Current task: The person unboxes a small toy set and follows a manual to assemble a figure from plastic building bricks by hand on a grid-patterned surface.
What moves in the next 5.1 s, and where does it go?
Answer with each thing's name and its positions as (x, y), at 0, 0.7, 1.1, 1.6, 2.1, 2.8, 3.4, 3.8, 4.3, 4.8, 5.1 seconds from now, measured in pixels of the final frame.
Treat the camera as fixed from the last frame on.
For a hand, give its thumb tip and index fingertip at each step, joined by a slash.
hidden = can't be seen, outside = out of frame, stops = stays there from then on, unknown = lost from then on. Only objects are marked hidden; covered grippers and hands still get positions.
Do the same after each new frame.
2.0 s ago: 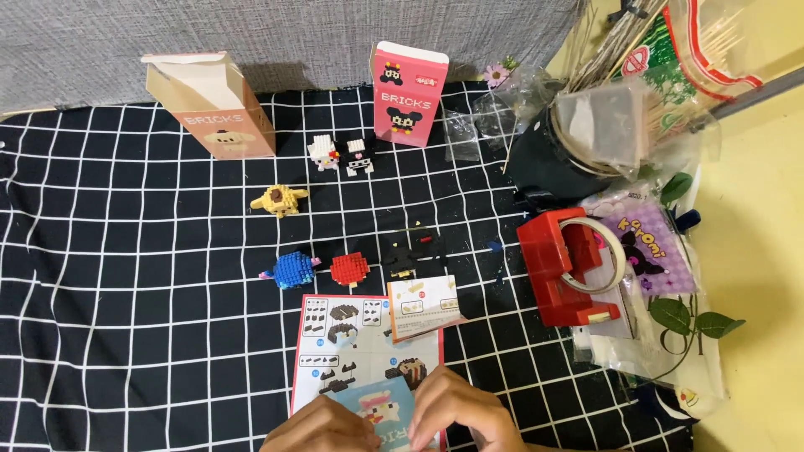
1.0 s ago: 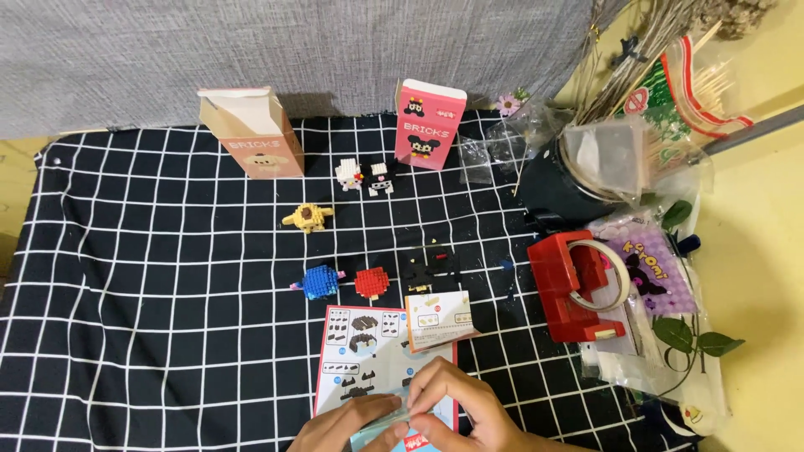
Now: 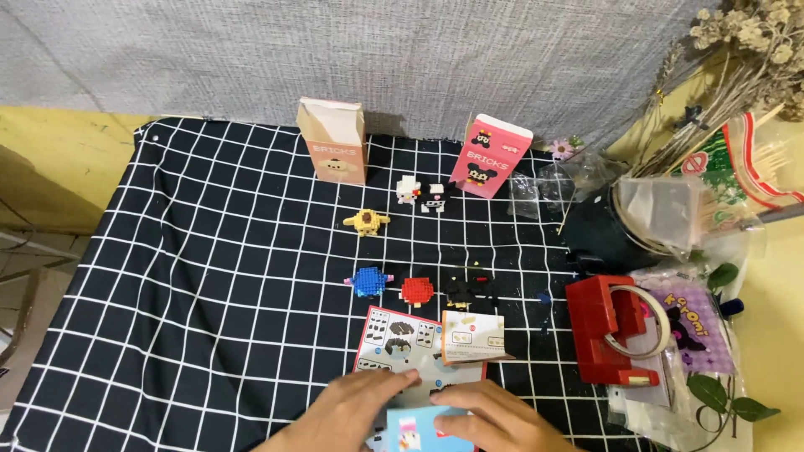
blue BRICKS box: (425, 431) (407, 140) (422, 147) stops
black Mickey brick figure: (459, 289) (459, 289) (459, 289) (457, 292) (481, 303) (453, 386) (461, 406) (459, 399) (455, 399) (458, 411) (458, 412)
small folded orange-edged instruction leaflet: (474, 336) (474, 336) (474, 336) (488, 370) (503, 356) stops
left hand: (406, 451)/(412, 373) (412, 382)/(401, 376) (407, 367)/(396, 361) (452, 321)/(462, 280) (481, 331)/(495, 300) (450, 419)/(446, 351) (445, 436)/(433, 358) (439, 417)/(435, 346) (440, 419)/(431, 349) (416, 435)/(442, 415) (419, 442)/(443, 428)
right hand: outside/(440, 424) (414, 151)/(417, 129) (453, 242)/(454, 227) (500, 399)/(491, 389) (507, 395)/(504, 368) (469, 408)/(475, 359) (475, 432)/(490, 387) (486, 414)/(494, 385) (477, 408)/(478, 401) (489, 414)/(479, 412) (485, 414)/(481, 421)

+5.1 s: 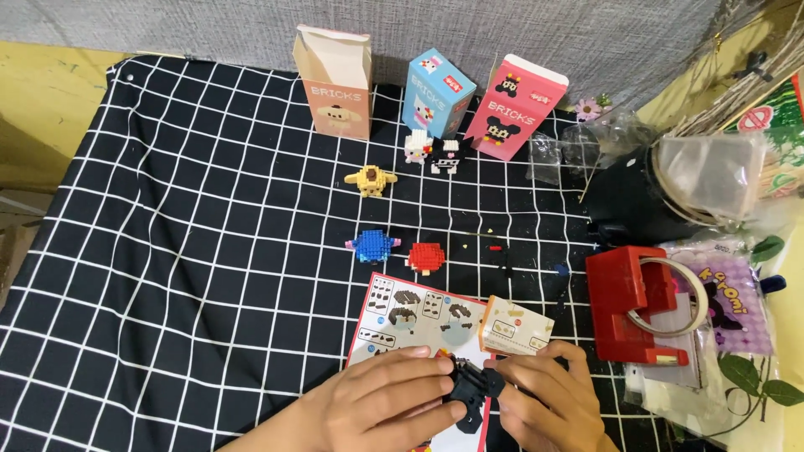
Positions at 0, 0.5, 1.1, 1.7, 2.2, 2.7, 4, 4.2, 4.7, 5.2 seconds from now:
black Mickey brick figure: (471, 389) (472, 392) (470, 395) (472, 392) (472, 388) (475, 399) (474, 406) (474, 405) (471, 402) (469, 391)
left hand: (434, 426)/(462, 410) (433, 430)/(461, 416) (440, 432)/(445, 418) (442, 412)/(448, 395) (446, 406)/(443, 379) (447, 414)/(448, 393) (441, 410)/(454, 389) (442, 408)/(455, 384) (446, 398)/(461, 369) (448, 391)/(472, 346)
right hand: (502, 392)/(498, 400) (503, 391)/(496, 402) (507, 389)/(493, 401) (504, 396)/(492, 399) (511, 396)/(497, 408) (506, 394)/(493, 404) (503, 410)/(494, 412) (499, 415)/(495, 417) (502, 417)/(499, 408) (484, 423)/(484, 428)

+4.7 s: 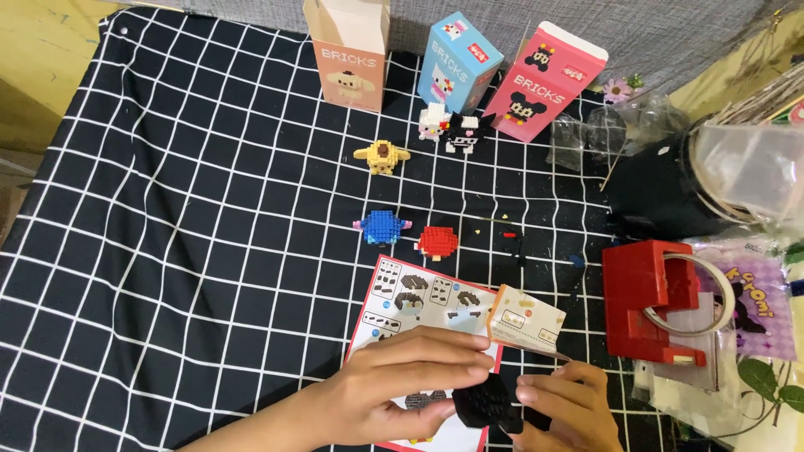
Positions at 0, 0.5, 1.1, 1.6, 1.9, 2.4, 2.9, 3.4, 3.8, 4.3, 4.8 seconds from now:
black Mickey brick figure: (485, 403) (481, 391) (478, 394) (475, 390) (470, 387) (420, 304) (415, 310) (406, 312) (399, 310) (417, 321) (418, 326)
left hand: (460, 401)/(480, 373) (462, 392)/(492, 348) (473, 426)/(491, 352) (470, 422)/(488, 346) (465, 407)/(490, 344) (396, 308)/(417, 251) (398, 320)/(422, 257) (382, 288)/(432, 276) (379, 282)/(422, 265) (399, 288)/(432, 279) (401, 294)/(431, 286)
right hand: (512, 415)/(510, 407) (492, 420)/(493, 426) (484, 422)/(494, 413) (484, 421)/(483, 429) (482, 428)/(482, 431) (575, 297)/(574, 290) (535, 250)/(520, 229) (539, 244)/(522, 224) (590, 266)/(567, 247) (613, 331)/(575, 311) (639, 292)/(592, 266)

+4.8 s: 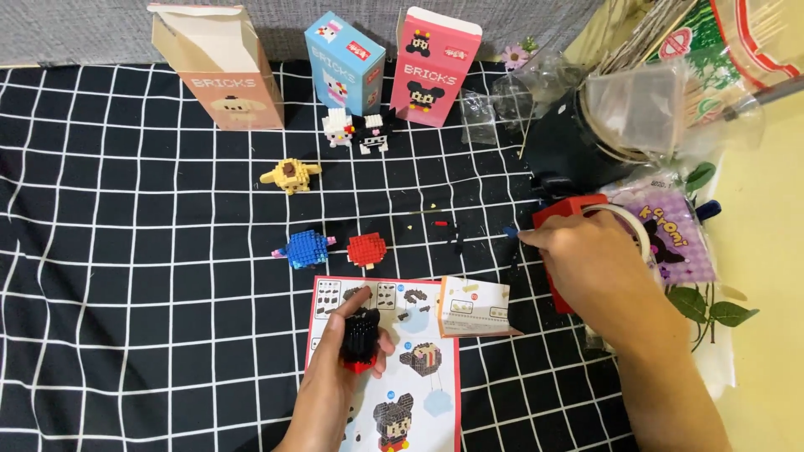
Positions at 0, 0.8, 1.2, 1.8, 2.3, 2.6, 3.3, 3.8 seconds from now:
black Mickey brick figure: (361, 339) (360, 348) (348, 361) (334, 379) (336, 397) (340, 397) (345, 404) (355, 404)
long thin black brick: hidden hidden hidden (412, 371) (400, 394) (402, 393) (418, 383) hidden
left hand: (332, 313)/(370, 294) (330, 318)/(391, 310) (311, 344)/(385, 323) (295, 386)/(387, 352) (296, 409)/(392, 371) (304, 411)/(394, 371) (329, 436)/(394, 360) (376, 407)/(380, 349)
right hand: (565, 249)/(520, 234) (476, 260)/(479, 266) (471, 276)/(470, 270) (449, 398)/(424, 374) (435, 451)/(411, 399) outside/(407, 396) (430, 447)/(409, 395) (419, 444)/(400, 399)

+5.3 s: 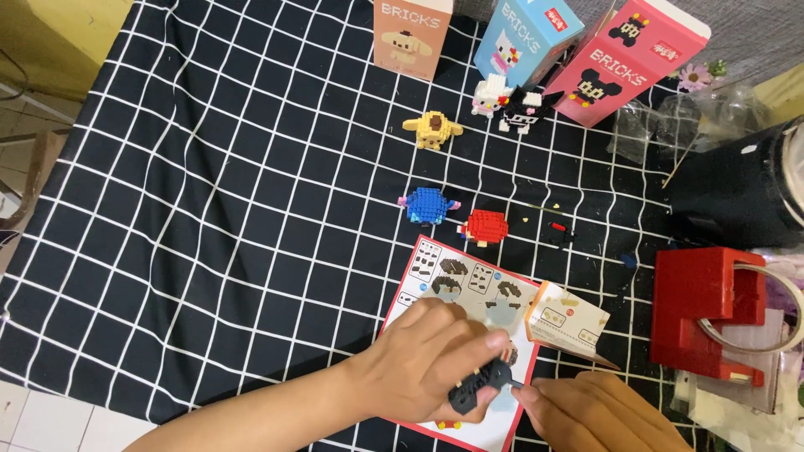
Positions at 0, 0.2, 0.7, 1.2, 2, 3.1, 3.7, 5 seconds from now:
peach BRICKS box: (410, 35) (410, 35) (410, 35) (410, 35) (410, 35) (447, 15) (519, 175) (521, 405)
black Mickey brick figure: (479, 382) (470, 375) (454, 356) (473, 331) (459, 311) (460, 319) stops
long thin black brick: (513, 383) (509, 375) (511, 373) (538, 350) (519, 294) (509, 299) (529, 303) (529, 303)
left hand: (491, 383)/(499, 332) (487, 390)/(492, 317) (468, 382)/(481, 283) (486, 353)/(491, 314) (488, 325)/(488, 299) (416, 48)/outside (446, 172)/(462, 115) outside/(559, 441)
right hand: (515, 430)/(518, 394) (509, 444)/(517, 395) (509, 445)/(521, 396) (567, 395)/(547, 358) (542, 311)/(530, 297) (503, 376)/(485, 338) (565, 431)/(562, 394) (548, 356)/(515, 326)

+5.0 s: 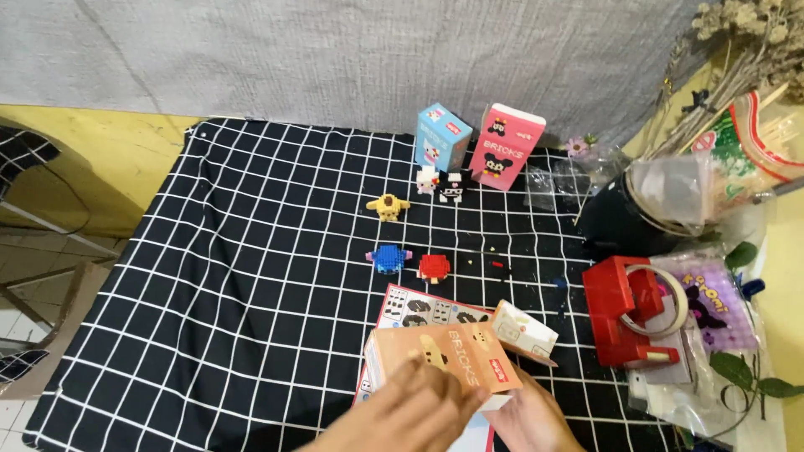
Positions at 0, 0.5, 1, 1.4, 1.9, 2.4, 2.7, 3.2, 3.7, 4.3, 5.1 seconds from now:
peach BRICKS box: (446, 358) (467, 356) (467, 356) (290, 289) (307, 288) (307, 288) (307, 288) (307, 288) (307, 288) (307, 288) (324, 335)
left hand: (453, 421)/(480, 384) (501, 417)/(505, 384) (467, 413)/(491, 376) (313, 324)/(282, 267) (318, 349)/(259, 260) (455, 398)/(473, 385) (471, 385)/(498, 369) (475, 376)/(481, 353) (475, 375)/(479, 350) (334, 349)/(334, 364) (317, 377)/(318, 333)

